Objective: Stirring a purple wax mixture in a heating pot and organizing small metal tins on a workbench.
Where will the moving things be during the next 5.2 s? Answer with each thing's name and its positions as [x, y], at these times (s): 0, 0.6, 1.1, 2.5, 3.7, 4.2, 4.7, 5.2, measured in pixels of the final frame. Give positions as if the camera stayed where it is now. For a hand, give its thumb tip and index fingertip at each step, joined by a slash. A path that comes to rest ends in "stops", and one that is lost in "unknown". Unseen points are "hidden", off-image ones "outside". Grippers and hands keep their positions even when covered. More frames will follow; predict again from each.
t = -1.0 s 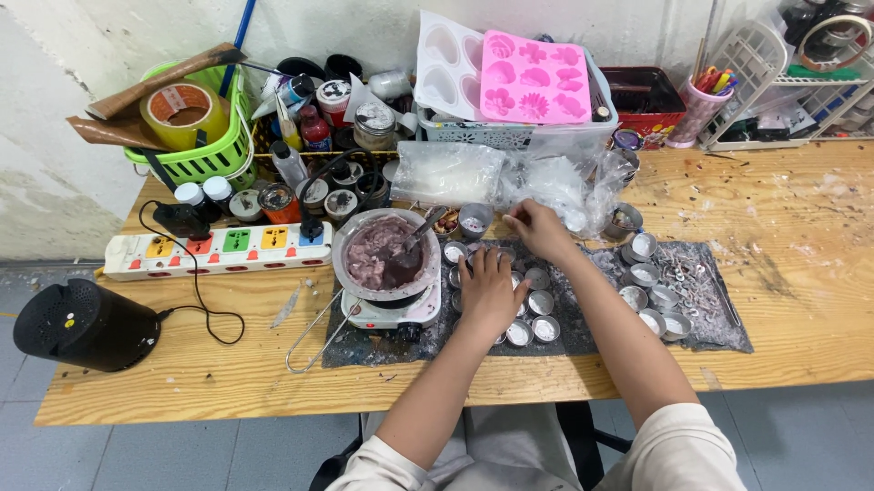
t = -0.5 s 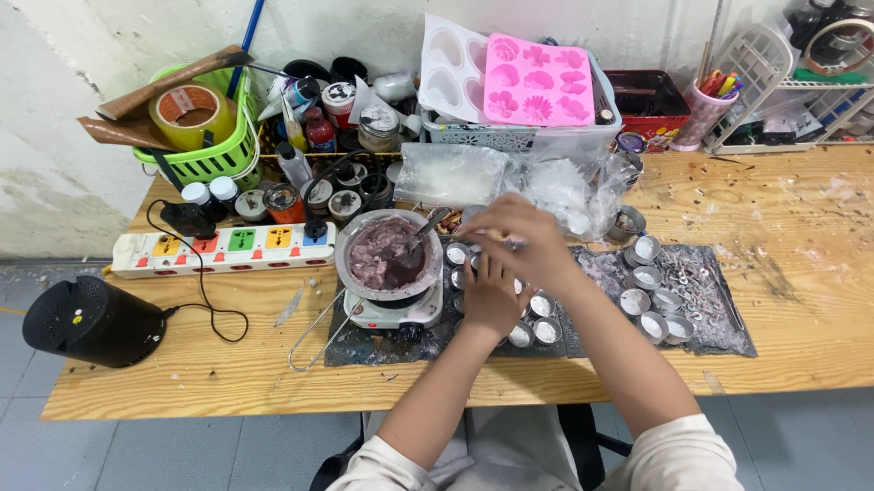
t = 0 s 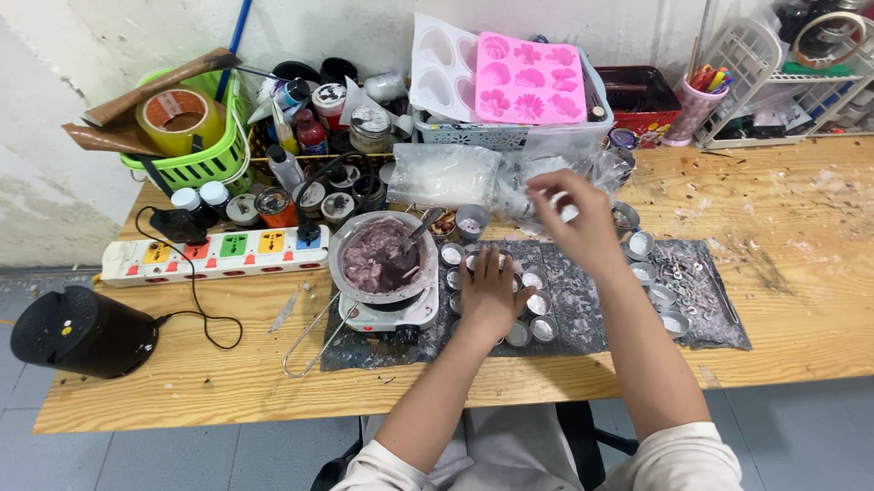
small round metal tin: [638, 244] [638, 244] [638, 244] [630, 248] [605, 256] [597, 260] [582, 267] [565, 259]
small round metal tin: [642, 274] [642, 274] [642, 274] [642, 274] hidden hidden hidden [589, 264]
left hand: [533, 288]/[508, 256] [534, 289]/[507, 257] [535, 286]/[509, 256] [544, 294]/[534, 264] [524, 280]/[498, 244] [529, 281]/[511, 249] [574, 309]/[570, 272] [581, 303]/[570, 264]
right hand: [532, 197]/[530, 187] [520, 248]/[510, 234] [520, 245]/[515, 235] [636, 246]/[636, 235] [609, 249]/[611, 237] [599, 251]/[601, 242] [594, 247]/[597, 240] [595, 251]/[598, 249]

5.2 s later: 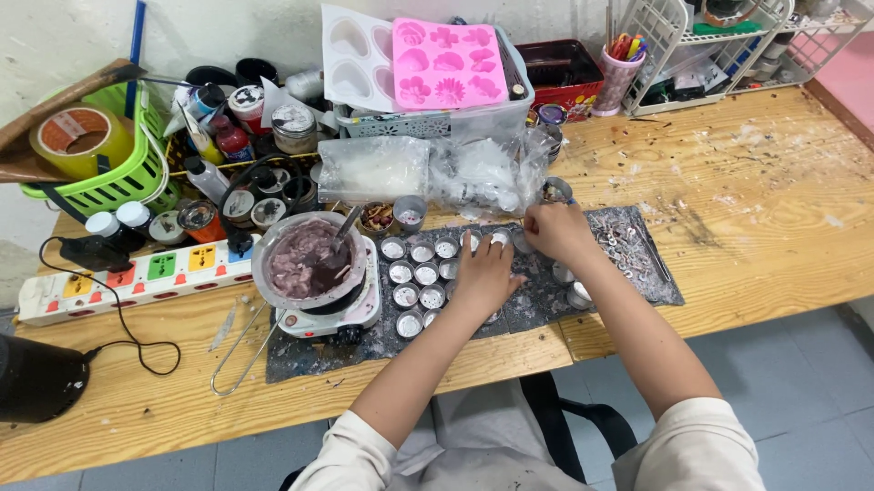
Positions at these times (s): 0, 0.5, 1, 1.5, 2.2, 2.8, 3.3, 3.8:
small round metal tin: [524, 241] hidden hidden hidden [506, 264] [511, 262] hidden hidden
small round metal tin: [564, 270] [564, 270] [560, 270] [542, 276] [512, 296] [514, 291] [515, 290] hidden
small round metal tin: [579, 293] [579, 293] [579, 293] [579, 293] [546, 299] [528, 312] stops
small round metal tin: hidden hidden hidden [567, 260] [572, 247] [572, 247] [528, 254] [521, 241]
left hand: [521, 281]/[507, 244] [510, 275]/[513, 255] [547, 293]/[539, 263] [540, 294]/[539, 258] [510, 313]/[509, 284] [516, 302]/[515, 275] [518, 286]/[510, 268] [531, 279]/[521, 247]
right hand: [529, 229]/[531, 226] [560, 251]/[559, 239] [567, 267]/[568, 259] [574, 251]/[573, 242] [549, 296]/[551, 283] [541, 301]/[541, 290] [540, 243]/[539, 240] [565, 233]/[564, 217]

